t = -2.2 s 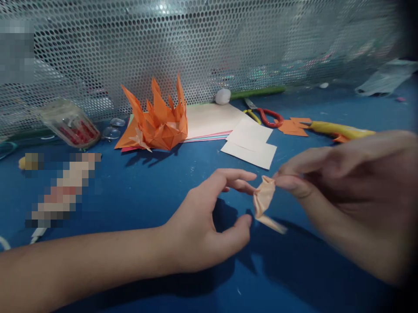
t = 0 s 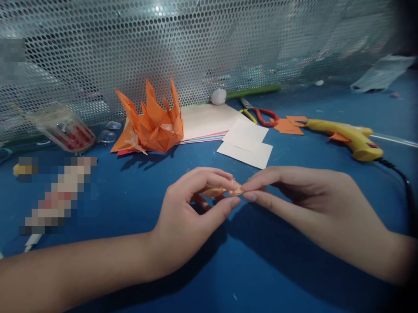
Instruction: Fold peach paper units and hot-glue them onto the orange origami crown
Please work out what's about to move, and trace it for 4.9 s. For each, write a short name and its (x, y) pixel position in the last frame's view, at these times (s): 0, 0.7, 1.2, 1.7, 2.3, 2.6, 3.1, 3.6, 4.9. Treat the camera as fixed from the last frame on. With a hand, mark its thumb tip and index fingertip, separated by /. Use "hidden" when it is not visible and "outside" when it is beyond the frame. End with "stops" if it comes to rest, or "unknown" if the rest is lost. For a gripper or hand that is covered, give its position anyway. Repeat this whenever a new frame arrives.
folded peach paper unit: (234, 191) (234, 193) (231, 196) (234, 197) (233, 202) (234, 203) (236, 204) (233, 214) (231, 201)
left hand: (241, 197)/(241, 197) (241, 195)/(234, 201) (241, 203)/(231, 217) (252, 207)/(233, 199) (254, 218)/(238, 206) (255, 218)/(240, 202) (248, 213)/(243, 210) (243, 222)/(249, 223) (227, 183)/(232, 192)
right hand: (241, 193)/(242, 198) (239, 194)/(243, 205) (241, 195)/(240, 206) (251, 191)/(248, 200) (244, 199)/(245, 200) (258, 191)/(252, 204) (262, 197)/(254, 208) (269, 209)/(252, 232) (245, 188)/(237, 193)

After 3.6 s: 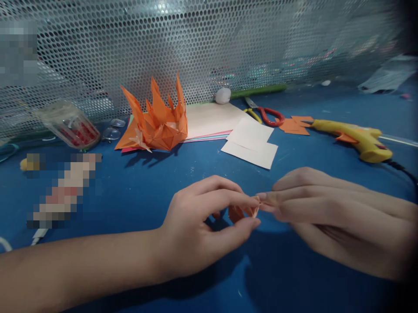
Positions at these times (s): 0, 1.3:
folded peach paper unit: (246, 210) (244, 197)
left hand: (256, 218)/(263, 219) (241, 179)/(245, 188)
right hand: (282, 205)/(268, 227) (259, 184)/(249, 189)

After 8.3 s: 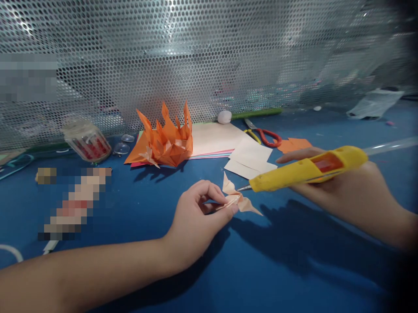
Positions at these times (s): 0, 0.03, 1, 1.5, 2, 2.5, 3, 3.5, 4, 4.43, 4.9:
folded peach paper unit: (236, 199) (236, 199) (233, 196) (232, 195) (232, 194) (232, 194) (231, 192) (230, 191) (230, 189) (230, 191) (232, 186)
yellow hot glue gun: (313, 169) (313, 169) (321, 167) (322, 167) (323, 170) (323, 171) (325, 175) (326, 176) (319, 181) (310, 193) (329, 130)
left hand: (240, 204)/(222, 210) (241, 204)/(222, 210) (238, 203)/(219, 207) (238, 201)/(218, 205) (236, 200)/(218, 204) (239, 199)/(218, 203) (238, 197)/(218, 202) (238, 196)/(217, 201) (239, 194)/(218, 199) (236, 195)/(218, 201) (235, 191)/(212, 198)
right hand: (282, 171)/(284, 170) (283, 171)/(285, 170) (290, 170)/(283, 161) (291, 170)/(285, 164) (292, 174)/(284, 164) (293, 175)/(285, 165) (292, 174)/(287, 169) (292, 173)/(287, 169) (291, 175)/(284, 174) (283, 188)/(277, 184) (303, 150)/(328, 164)

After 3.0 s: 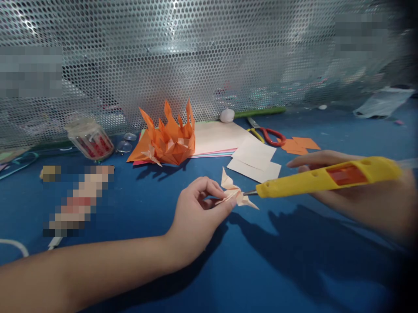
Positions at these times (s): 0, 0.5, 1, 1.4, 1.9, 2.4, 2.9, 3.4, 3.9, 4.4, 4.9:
folded peach paper unit: (234, 194) (234, 193) (233, 191) (234, 192) (235, 187) (233, 178) (217, 175) (213, 181) (258, 176) (289, 176) (303, 164)
yellow hot glue gun: (332, 177) (333, 177) (325, 183) (315, 194) (336, 130) (350, 160) stops
orange origami crown: (171, 143) (171, 143) (171, 143) (171, 143) (171, 143) (171, 143) (171, 143) (171, 143) (172, 144) (179, 154) (184, 159)
left hand: (242, 198)/(221, 203) (241, 198)/(220, 202) (242, 195)/(221, 201) (239, 197)/(221, 202) (238, 192)/(215, 199) (231, 177)/(218, 192) (217, 169)/(198, 200) (220, 166)/(195, 207) (184, 101)/(184, 88) (210, 137)/(206, 139) (237, 128)/(228, 134)
right hand: (298, 175)/(292, 170) (298, 175)/(292, 171) (297, 176)/(289, 175) (288, 190)/(282, 185) (309, 151)/(334, 165) (327, 138)/(349, 150) (233, 195)/(206, 191) (222, 196)/(205, 202) (269, 174)/(275, 199) (305, 180)/(303, 204) (314, 158)/(299, 150)

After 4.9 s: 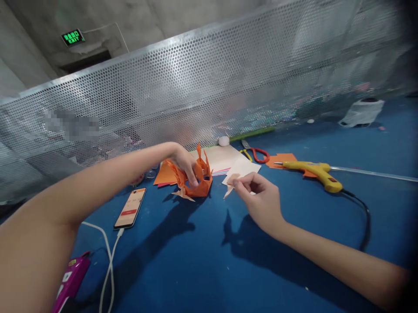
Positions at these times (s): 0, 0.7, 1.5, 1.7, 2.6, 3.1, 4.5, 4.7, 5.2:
folded peach paper unit: (232, 183) (225, 180) (212, 188) (210, 189) (209, 188) (211, 186) (211, 189) (211, 189) (213, 197)
orange origami crown: (194, 179) (194, 178) (204, 182) (208, 183) (209, 185) (208, 184) (211, 181) (211, 180) (222, 176)
left hand: (210, 166)/(209, 167) (208, 176)/(208, 174) (213, 188)/(217, 188) (208, 188)/(217, 189) (213, 189)/(224, 187) (211, 185)/(220, 188) (210, 191)/(212, 189) (206, 191)/(208, 188) (205, 203)/(201, 195)
right hand: (232, 180)/(233, 176) (229, 183)/(230, 191) (216, 193)/(214, 194) (213, 194)/(213, 196) (215, 194)/(208, 194) (217, 189)/(216, 187) (208, 193)/(214, 196) (208, 192)/(216, 197) (210, 200)/(218, 203)

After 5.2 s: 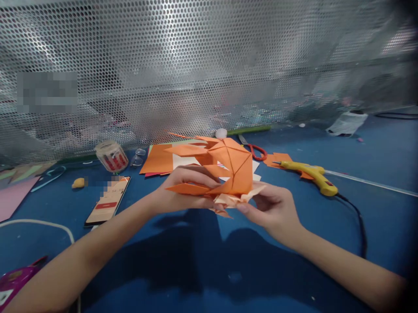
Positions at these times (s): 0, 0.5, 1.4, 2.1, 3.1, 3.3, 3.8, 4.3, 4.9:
folded peach paper unit: (235, 200) (236, 205) (231, 190) (230, 193) (229, 201) (228, 202) (229, 206) stops
orange origami crown: (221, 170) (222, 172) (211, 184) (216, 183) stops
left hand: (224, 208)/(219, 196) (224, 209)/(216, 196) (223, 189)/(217, 188) (222, 188)/(215, 188) (221, 193)/(214, 202) (225, 198)/(209, 206) (221, 196)/(207, 209) (218, 194)/(202, 203) (220, 193)/(205, 203)
right hand: (231, 205)/(236, 207) (231, 209)/(236, 211) (230, 191)/(220, 193) (226, 194)/(222, 201) (220, 209)/(219, 209) (219, 211)/(217, 211) (218, 216)/(218, 215) (218, 211)/(220, 217) (218, 213)/(219, 218)

